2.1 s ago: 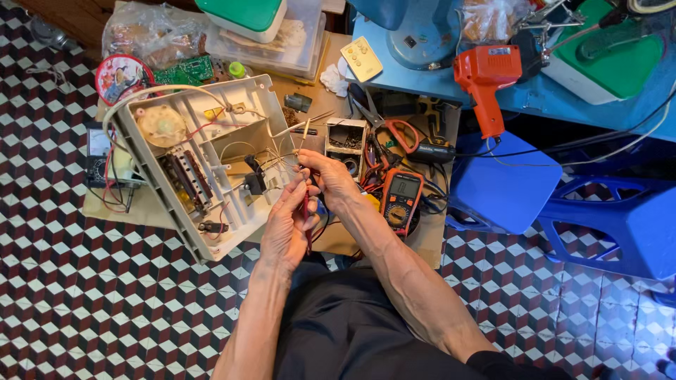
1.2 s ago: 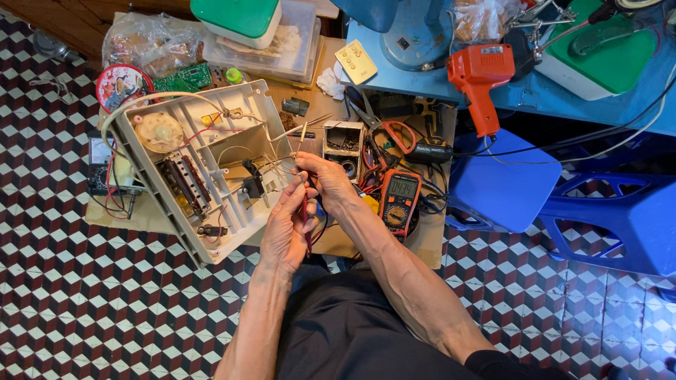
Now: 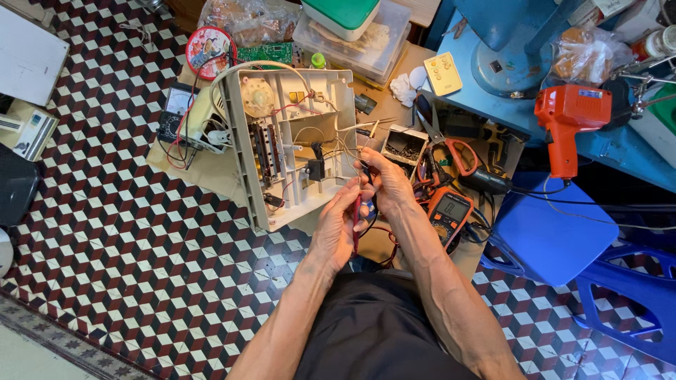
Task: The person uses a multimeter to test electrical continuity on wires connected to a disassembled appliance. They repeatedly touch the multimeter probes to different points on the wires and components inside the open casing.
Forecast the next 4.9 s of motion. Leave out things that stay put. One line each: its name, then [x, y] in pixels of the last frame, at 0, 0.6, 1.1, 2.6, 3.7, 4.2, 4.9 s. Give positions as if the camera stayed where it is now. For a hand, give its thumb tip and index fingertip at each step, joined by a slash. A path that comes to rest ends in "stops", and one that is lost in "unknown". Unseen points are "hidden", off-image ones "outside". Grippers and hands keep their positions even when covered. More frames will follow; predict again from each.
red multimeter probe: [357, 211] [359, 212] [359, 211] [351, 213] [338, 218] stops
left hand: [353, 189]/[359, 180] [356, 188]/[361, 178] [357, 189]/[362, 181] [350, 189]/[353, 179] [339, 195]/[338, 185] stops

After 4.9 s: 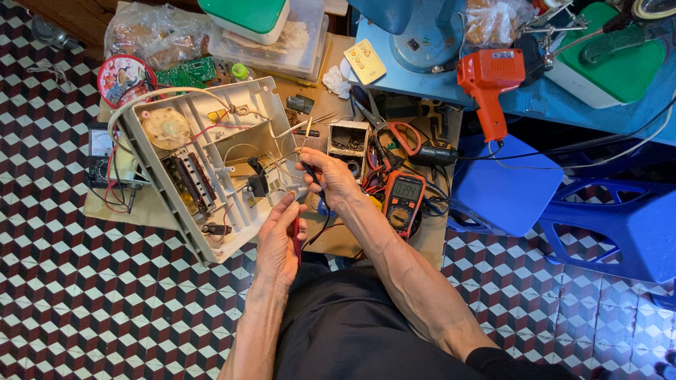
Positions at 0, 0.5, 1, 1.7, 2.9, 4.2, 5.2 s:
red multimeter probe: [297, 228] [296, 228] [296, 229] [301, 234] [320, 220] stops
left hand: [292, 205]/[292, 196] [292, 207]/[292, 197] [294, 206]/[295, 196] [299, 209]/[300, 200] [313, 195]/[316, 181] [306, 200]/[309, 186] [308, 197]/[311, 186]

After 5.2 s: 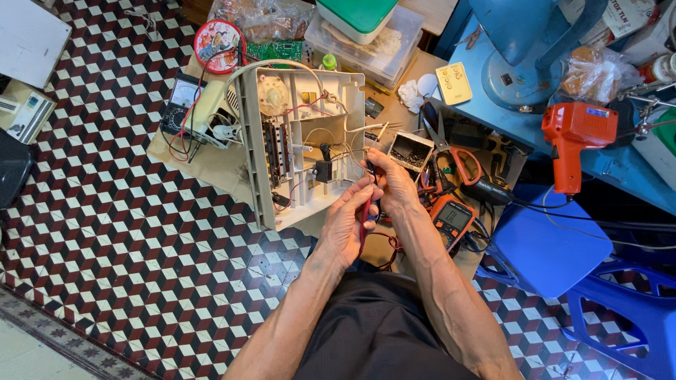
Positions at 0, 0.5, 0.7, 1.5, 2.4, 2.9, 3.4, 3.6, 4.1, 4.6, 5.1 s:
black multimeter probe: [376, 173] [372, 171] [372, 172] [371, 170] [370, 170] [371, 170] [370, 170] stops

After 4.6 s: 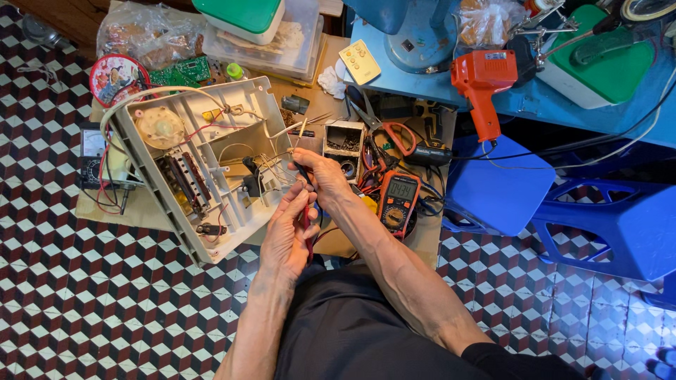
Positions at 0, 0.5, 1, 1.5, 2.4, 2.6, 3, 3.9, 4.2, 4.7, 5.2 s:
black multimeter probe: [303, 173] [307, 171] [311, 171] [312, 172] [305, 174] [304, 174] [304, 174] [310, 170] [312, 172] [324, 217] [304, 231]
thin appliance wires: [277, 159] [279, 160] [282, 161] [282, 163] [278, 162] [277, 162] [278, 162] [282, 161] [282, 165] [280, 179] [283, 180]
left hand: [301, 194]/[301, 185] [302, 195]/[304, 186] [306, 198]/[307, 190] [306, 199]/[308, 189] [300, 197]/[304, 188] [301, 197]/[304, 187] [300, 198]/[303, 188] [306, 198]/[310, 188] [307, 200]/[310, 190] [309, 196]/[314, 185] [309, 210]/[318, 213]
right hand: [299, 156]/[294, 150] [300, 155]/[296, 150] [307, 155]/[302, 150] [309, 157]/[305, 152] [301, 157]/[297, 152] [301, 156]/[296, 151] [301, 157]/[296, 152] [308, 155]/[304, 149] [308, 158]/[304, 151] [308, 197]/[299, 190] [281, 213]/[274, 209]

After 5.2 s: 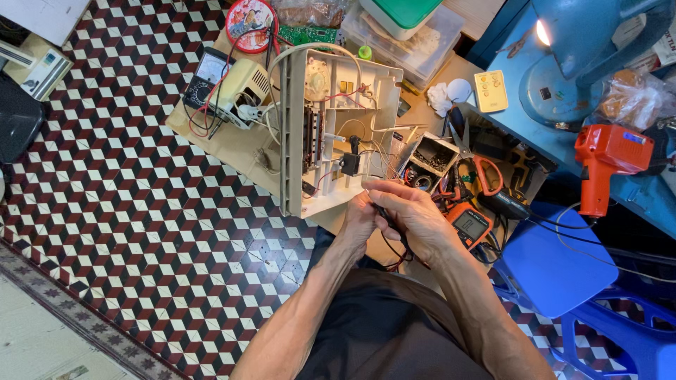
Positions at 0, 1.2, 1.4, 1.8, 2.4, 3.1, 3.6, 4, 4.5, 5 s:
black multimeter probe: [389, 217] [389, 215] [385, 211] [385, 210] [387, 208] [384, 206] [362, 196] stops
thin appliance wires: [378, 164] [371, 164] [372, 162] [373, 161] [373, 161] [370, 161] [355, 155] [359, 153] stops
left hand: [384, 201]/[392, 207] [382, 203]/[391, 196] [385, 209]/[391, 202] [384, 214]/[391, 201] [382, 203]/[391, 197] [373, 208]/[379, 203] [361, 211]/[354, 195] [364, 208]/[358, 189] [359, 204]/[353, 191] [361, 205]/[348, 191]
right hand: [376, 193]/[365, 187] [376, 189]/[374, 189] [373, 184]/[366, 182] [372, 182]/[369, 185] [376, 181]/[369, 180] [369, 181]/[362, 184] [356, 171]/[346, 172] stops

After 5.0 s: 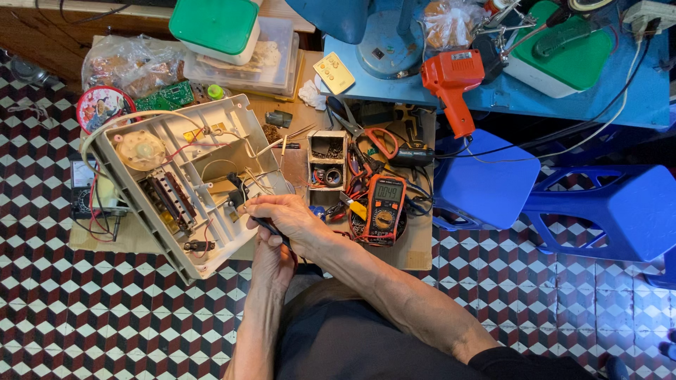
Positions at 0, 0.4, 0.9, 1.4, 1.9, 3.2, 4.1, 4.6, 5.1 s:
red multimeter probe: [293, 254] [295, 255] [296, 254] [297, 254] [300, 248] [309, 238] [302, 250] [302, 250] hidden
black multimeter probe: [268, 226] [270, 225] [271, 225] [272, 225] [294, 227] [335, 188] [333, 200] [327, 212] [314, 239]
thin appliance wires: [254, 185] [255, 185] [256, 183] [256, 185] [265, 190] [287, 185] [286, 188] [282, 190] [280, 195]
left hand: [286, 232]/[269, 224] [288, 237]/[272, 217] [288, 238]/[272, 218] [288, 227]/[279, 215] [292, 217]/[297, 222] [309, 220]/[313, 208] [304, 225]/[305, 213] [302, 225]/[306, 214] [313, 222]/[314, 204]
right hand: [251, 208]/[245, 210] [252, 206]/[245, 210] [255, 205]/[248, 207] [257, 207]/[249, 209] [279, 207]/[272, 204] [332, 173]/[323, 173] [328, 184]/[318, 184] [319, 195]/[310, 196] [298, 226]/[287, 226]

